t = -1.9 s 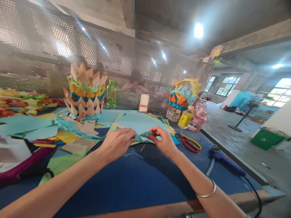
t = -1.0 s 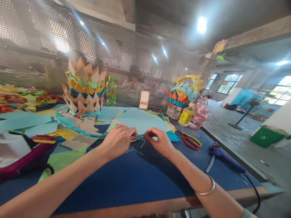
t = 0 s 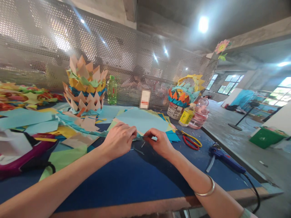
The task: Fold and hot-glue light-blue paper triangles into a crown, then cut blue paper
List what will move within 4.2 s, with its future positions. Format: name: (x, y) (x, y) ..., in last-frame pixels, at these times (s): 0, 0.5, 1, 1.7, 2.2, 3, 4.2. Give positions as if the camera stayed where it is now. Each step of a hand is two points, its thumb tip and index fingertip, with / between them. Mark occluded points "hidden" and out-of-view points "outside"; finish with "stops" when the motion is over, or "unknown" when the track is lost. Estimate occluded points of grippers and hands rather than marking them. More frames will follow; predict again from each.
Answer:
light-blue folded paper triangle chain: (91, 133) (93, 128) (97, 125) (92, 138) (90, 138) (97, 131) (137, 114)
left hand: (132, 134)/(134, 137) (132, 134)/(134, 137) (133, 135)/(136, 139) (140, 139)/(139, 141) (136, 142)/(138, 145) (143, 141)/(146, 128) (116, 116)/(111, 104)
right hand: (145, 138)/(144, 139) (144, 139)/(144, 140) (142, 141)/(141, 135) (142, 143)/(142, 143) (141, 145)/(142, 146) (145, 141)/(145, 139) (170, 131)/(169, 128)

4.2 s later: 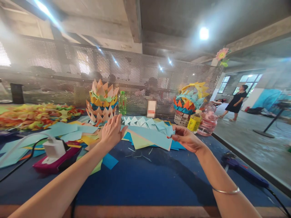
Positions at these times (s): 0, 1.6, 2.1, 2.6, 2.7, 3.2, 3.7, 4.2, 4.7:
light-blue folded paper triangle chain: (143, 123) (125, 137) (130, 143) (142, 151) (144, 155) (142, 171) (140, 178) (139, 181) (143, 183)
left hand: (126, 125)/(122, 115) (127, 116)/(133, 119) (132, 123)/(131, 118) (138, 134)/(141, 124) (136, 138)/(142, 127) (142, 135)/(139, 130) (139, 139)/(139, 132) (138, 137)/(140, 134) (136, 142)/(144, 135)
right hand: (172, 137)/(172, 134) (156, 152)/(154, 149) (157, 151)/(154, 151) (170, 140)/(164, 142) (170, 140)/(164, 143) (167, 143)/(159, 147) (154, 146)/(156, 149) (156, 150)/(154, 139) (162, 150)/(150, 144)

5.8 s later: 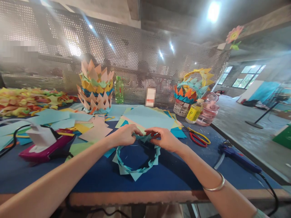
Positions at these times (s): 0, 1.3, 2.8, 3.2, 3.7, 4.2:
light-blue folded paper triangle chain: (136, 172) hidden (152, 118) (155, 116) (157, 113) (153, 117)
left hand: (132, 138)/(143, 136) (141, 124)/(144, 122) (147, 127)/(142, 129) (147, 127)/(146, 126) (145, 126)/(146, 122) (143, 125)/(140, 125)

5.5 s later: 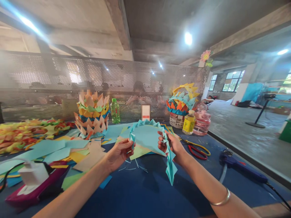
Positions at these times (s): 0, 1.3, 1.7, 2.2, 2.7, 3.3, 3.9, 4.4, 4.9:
light-blue folded paper triangle chain: (152, 124) (163, 133) (157, 138) (152, 143) (148, 143) (153, 134) (154, 132) (152, 130) (149, 128)
left hand: (134, 143)/(131, 144) (141, 144)/(144, 139) (138, 149)/(139, 146) (138, 147)/(139, 148) (142, 151)/(142, 154) (132, 144)/(132, 144) (129, 141)/(127, 142) (124, 139)/(124, 141) unknown
right hand: (164, 130)/(159, 132) (167, 128)/(166, 124) (162, 132)/(163, 130) (159, 135)/(159, 132) (152, 140)/(152, 136) (157, 135)/(161, 138) (165, 128)/(168, 133) (173, 124)/(173, 128) (180, 122)/(177, 126)

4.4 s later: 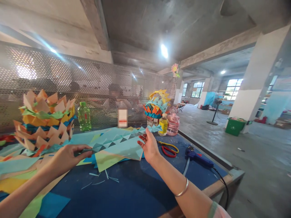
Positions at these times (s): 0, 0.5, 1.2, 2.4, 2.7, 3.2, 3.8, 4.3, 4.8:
light-blue folded paper triangle chain: (125, 136) (123, 135) (122, 134) (124, 168) (124, 186) (121, 190) (109, 194) (115, 191) (116, 192)
right hand: (146, 128)/(146, 133) (152, 127)/(150, 131) (155, 127)/(149, 131) unknown

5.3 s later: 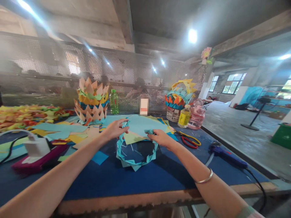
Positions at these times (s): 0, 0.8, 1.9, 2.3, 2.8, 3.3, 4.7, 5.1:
light-blue folded paper triangle chain: (135, 164) (130, 166) (130, 165) (130, 167) (128, 168) (125, 168) (129, 169) (128, 169)
blue hot glue gun: (227, 155) (227, 155) (227, 155) (227, 155) (227, 155) (227, 155) (150, 131) (151, 138)
left hand: (129, 128)/(129, 121) (127, 138)/(137, 135) (130, 137)/(135, 136) (128, 137)/(135, 137) (128, 139)/(133, 141) (129, 141)/(133, 140) (126, 138)/(130, 139) (127, 138)/(130, 139)
right hand: (147, 136)/(145, 137) (145, 139)/(148, 144) (146, 140)/(145, 137) (147, 143)/(143, 140) (144, 143)/(143, 140) (160, 133)/(158, 136) (149, 139)/(148, 135) (151, 145)/(152, 145)

